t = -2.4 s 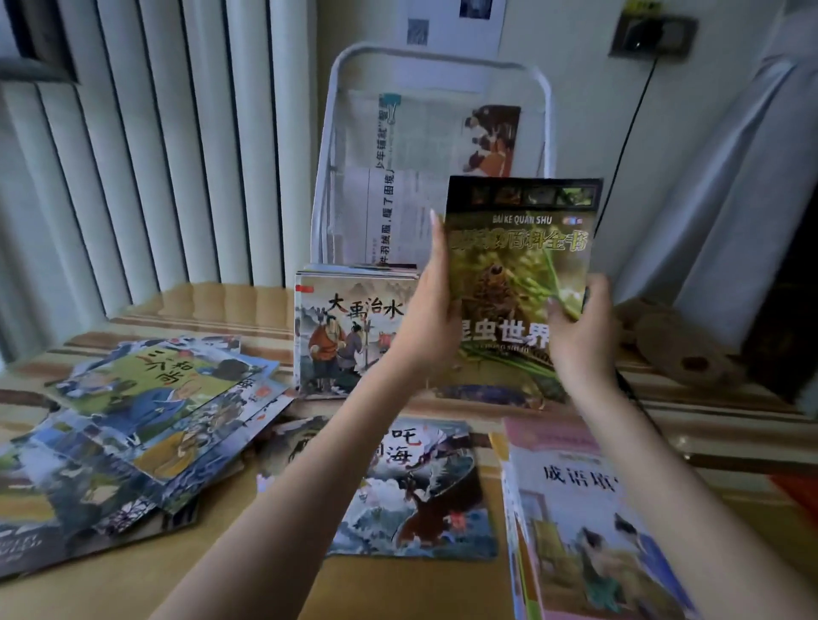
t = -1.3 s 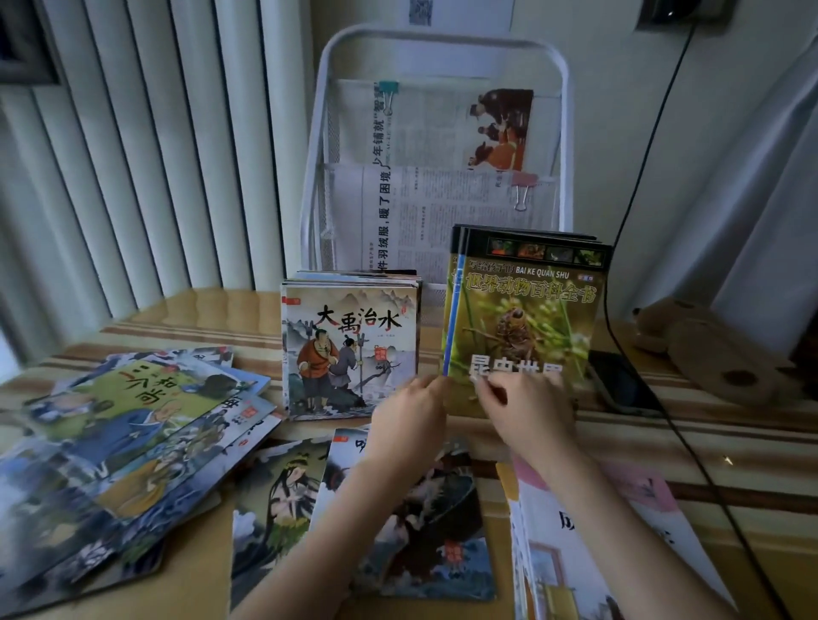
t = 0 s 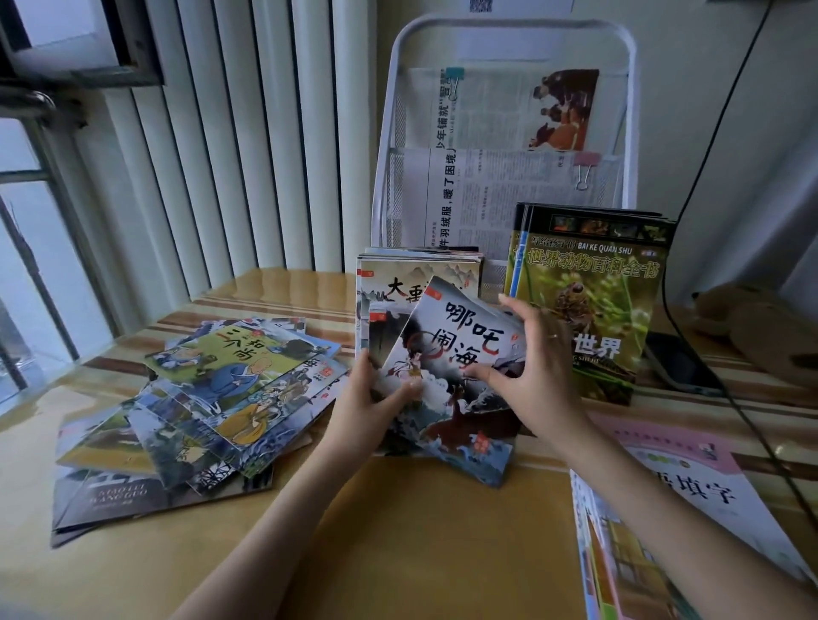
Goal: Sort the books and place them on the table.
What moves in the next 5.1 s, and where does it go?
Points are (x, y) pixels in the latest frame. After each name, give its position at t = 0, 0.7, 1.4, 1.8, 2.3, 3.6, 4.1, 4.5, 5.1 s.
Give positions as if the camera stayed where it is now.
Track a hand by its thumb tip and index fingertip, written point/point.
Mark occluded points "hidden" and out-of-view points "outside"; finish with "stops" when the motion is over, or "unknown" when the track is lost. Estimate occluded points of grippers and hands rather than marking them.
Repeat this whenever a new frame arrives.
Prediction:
Nezha picture books: (450, 381) (424, 358) (421, 317) (415, 317) (415, 317) (415, 317) (415, 317) (415, 317) hidden
Three Monks picture books: (230, 362) (230, 362) (230, 362) (243, 364) (252, 417) (372, 406) (442, 355) (637, 421) (419, 322)
left hand: (420, 381)/(404, 363) (389, 416)/(352, 347) (365, 370)/(354, 304) (237, 355)/(204, 350) (251, 417)/(207, 386) (320, 388)/(320, 363) (405, 384)/(358, 306) (594, 425)/(529, 331) (395, 357)/(367, 299)
right hand: (464, 364)/(504, 299) (473, 374)/(483, 341) (435, 343)/(446, 341) (317, 383)/(332, 405) (282, 401)/(331, 388) (414, 373)/(447, 331) (488, 354)/(547, 309) (707, 414)/(743, 363) (433, 369)/(473, 316)

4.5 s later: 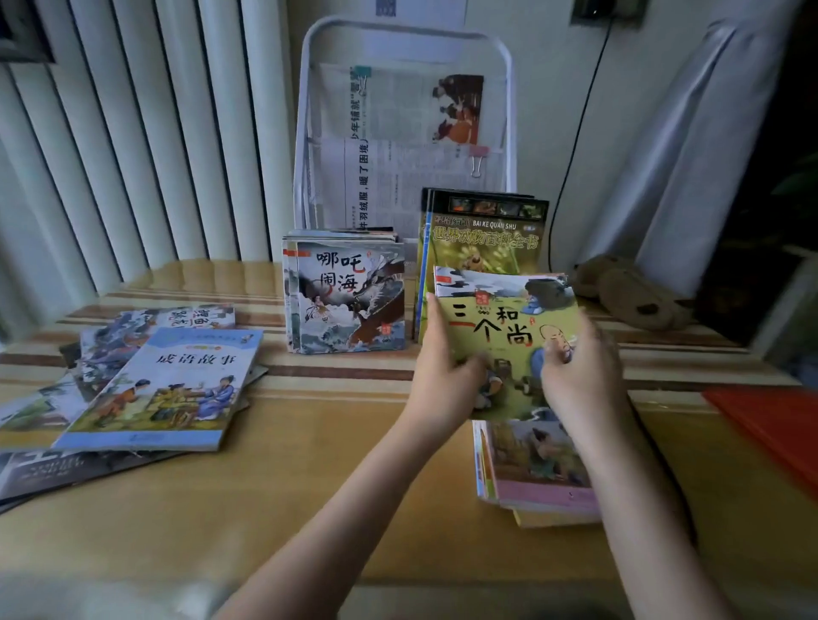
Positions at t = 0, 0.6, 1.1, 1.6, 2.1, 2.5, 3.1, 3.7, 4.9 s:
Three Monks picture books: (505, 345) (343, 294) (338, 290) (344, 295) (344, 295) (344, 295) (344, 295) (344, 295) (414, 358)
blue idiom story book: (173, 387) (173, 387) (173, 387) (173, 387) (168, 392) (204, 383) (266, 340) (455, 369) (546, 424)
left hand: (478, 354)/(429, 288) (324, 328)/(294, 277) (323, 336)/(297, 287) (511, 396)/(499, 367) (207, 350)/(193, 317) (170, 370)/(137, 368) (223, 343)/(201, 300) (454, 374)/(412, 312) (405, 351)/(369, 345)
right hand: (554, 338)/(577, 300) (360, 337)/(392, 288) (366, 318)/(402, 283) (462, 360)/(472, 350) (272, 364)/(291, 362) (208, 380)/(238, 362) (308, 335)/(332, 296) (496, 363)/(504, 323) (509, 341)/(530, 306)

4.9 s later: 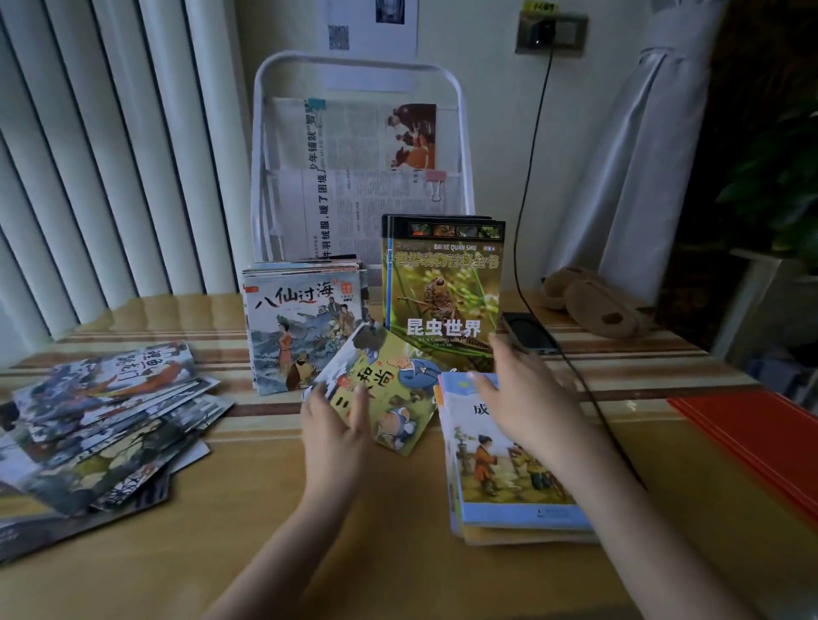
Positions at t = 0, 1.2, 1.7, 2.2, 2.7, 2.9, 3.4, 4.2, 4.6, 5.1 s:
Three Monks picture books: (381, 387) (310, 330) (304, 324) stops
blue idiom story book: (511, 450) (541, 442) stops
red carp picture books: (109, 390) (109, 390) (123, 382) (132, 404) (148, 429) (138, 430) (141, 430) (211, 390) (291, 374) (307, 372)
left hand: (369, 383)/(334, 378) (295, 355)/(239, 319) (129, 404)/(73, 396) (20, 400)/(2, 403) (41, 422)/outside (37, 415)/(9, 406) (62, 421)/(45, 398) outside/(95, 369) (206, 379)/(187, 358) (199, 369)/(207, 371)
right hand: (472, 364)/(493, 327) (337, 345)/(359, 328) (193, 375)/(201, 360) (174, 387)/(200, 367) (173, 403)/(188, 372) (172, 403)/(186, 373) (170, 401)/(188, 368) (216, 393)/(227, 372) (299, 365)/(320, 352) (309, 354)/(325, 341)

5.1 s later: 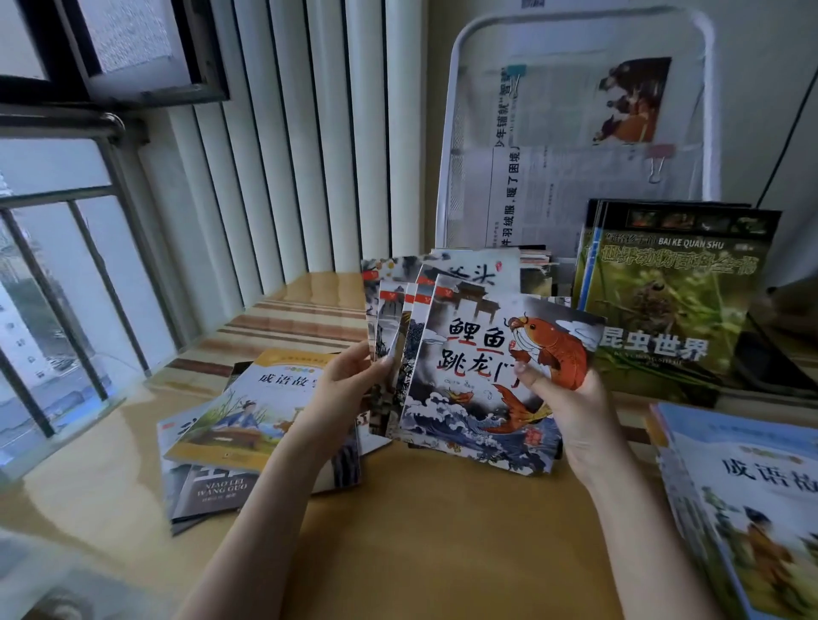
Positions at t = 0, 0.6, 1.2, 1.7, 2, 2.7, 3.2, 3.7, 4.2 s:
red carp picture books: (496, 377) (494, 386) (480, 387) (468, 378) (470, 376) (495, 326) (489, 316) stops
left hand: (393, 358)/(401, 361) (373, 354)/(375, 358) (397, 368)/(402, 376) (445, 387)/(407, 330) (443, 416)/(410, 364) (486, 377)/(428, 306) (491, 360)/(410, 301) (486, 353)/(421, 306) (457, 352)/(413, 309)
right hand: (511, 361)/(524, 347) (516, 375)/(529, 361) (498, 376)/(516, 351) (477, 374)/(513, 324) (500, 376)/(516, 347) (492, 372)/(562, 323) (495, 349)/(560, 306) (425, 266)/(438, 245) (453, 347)/(475, 299)

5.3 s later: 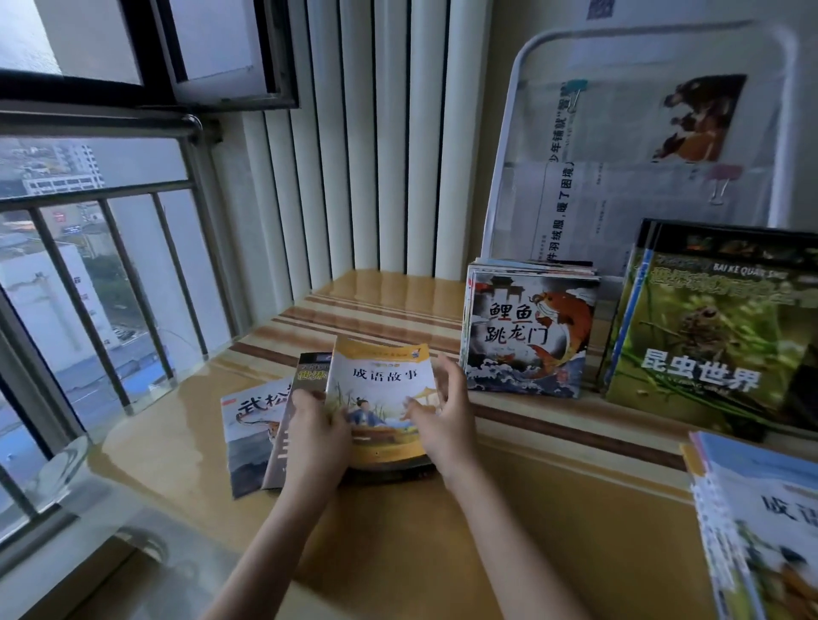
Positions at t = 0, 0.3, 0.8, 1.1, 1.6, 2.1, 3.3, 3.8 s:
yellow idiom story book: (380, 407) (422, 393) (810, 486) outside (806, 540) stops
dark bird encyclopedia: (300, 409) (300, 409) (300, 409) (300, 409) (357, 436) (355, 414) (716, 329) (713, 332)
left hand: (339, 405)/(327, 406) (376, 389)/(366, 359) (738, 489)/(695, 435) outside/(730, 485) (388, 386)/(370, 370) (338, 412)/(307, 379) (601, 382)/(629, 312) (614, 396)/(631, 333)
right hand: (406, 400)/(430, 355) (452, 374)/(482, 356) outside outside (500, 426)/(508, 397) (380, 426)/(403, 374) (730, 406)/(749, 412) (738, 373)/(755, 373)

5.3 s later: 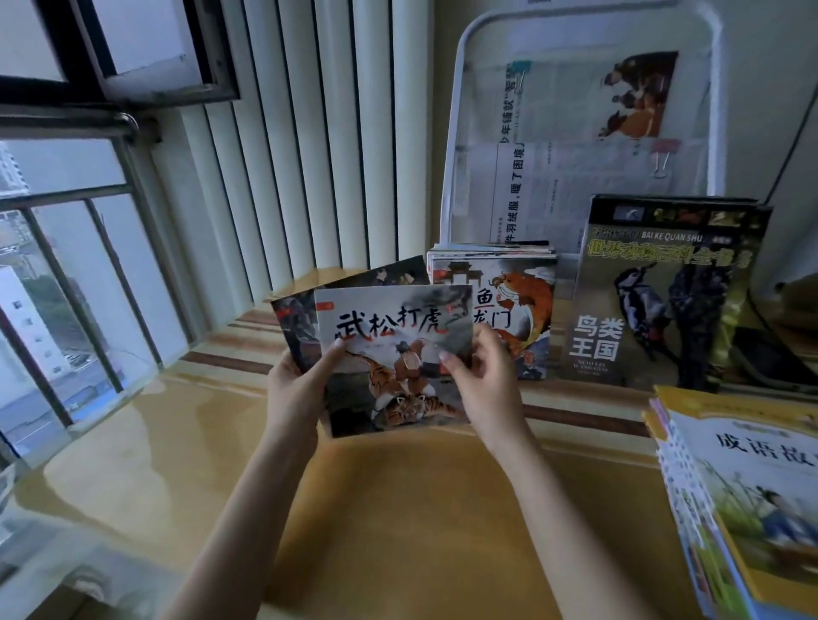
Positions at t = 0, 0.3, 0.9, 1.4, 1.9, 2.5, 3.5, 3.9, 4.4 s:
Wu Song tiger picture books: (390, 358) (496, 316) (493, 316) (490, 316) (466, 326) (402, 437) (371, 413) (312, 442) (308, 451)
stack of square picture books: (492, 252) (492, 270) (491, 304) (490, 309) (464, 319) (403, 410) (374, 407) (310, 455) (307, 465)
left hand: (341, 340)/(336, 335) (475, 291)/(414, 259) (473, 311)/(441, 309) (474, 313)/(450, 302) (450, 315)/(418, 301) (358, 400)/(329, 337) (357, 346)/(338, 360) (314, 385)/(260, 407) (310, 385)/(249, 346)
right hand: (439, 349)/(450, 332) (524, 322)/(558, 294) (504, 321)/(536, 319) (499, 314)/(537, 315) (482, 325)/(506, 304) (444, 401)/(453, 365) (420, 351)/(441, 416) (357, 407)/(369, 454) (351, 416)/(397, 438)

